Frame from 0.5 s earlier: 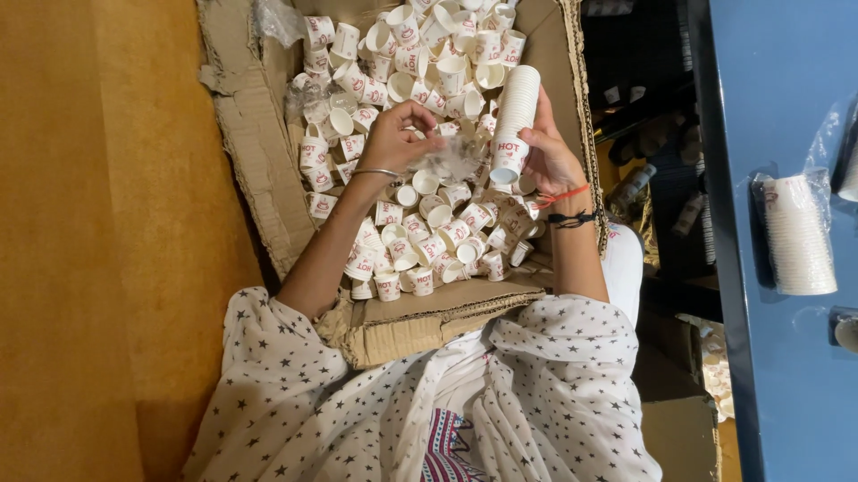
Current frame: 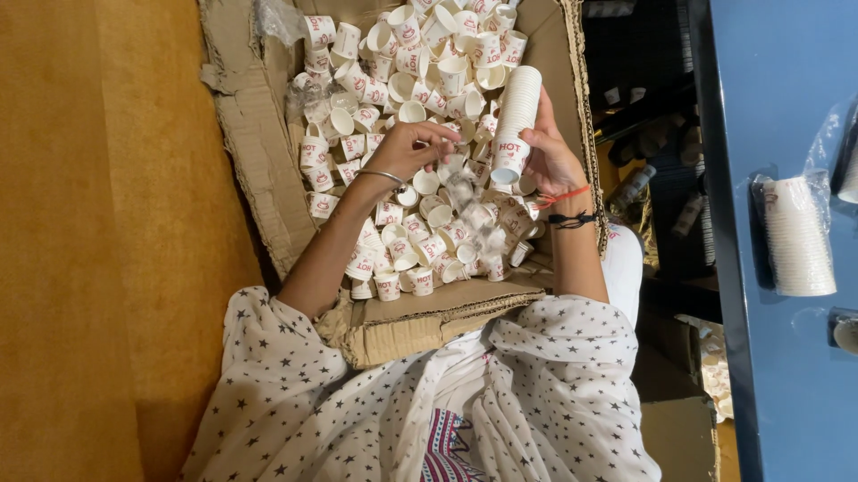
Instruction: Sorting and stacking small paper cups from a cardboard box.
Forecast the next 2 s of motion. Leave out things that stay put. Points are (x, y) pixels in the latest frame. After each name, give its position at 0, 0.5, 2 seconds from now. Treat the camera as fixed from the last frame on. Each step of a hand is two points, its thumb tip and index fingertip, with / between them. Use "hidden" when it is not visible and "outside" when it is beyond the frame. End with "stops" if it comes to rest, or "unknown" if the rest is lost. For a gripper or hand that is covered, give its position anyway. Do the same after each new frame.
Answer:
clear plastic sleeve: (469, 208) (458, 243) (463, 159)
left hand: (449, 143)/(453, 150) (439, 264)/(477, 224) (457, 134)/(449, 148)

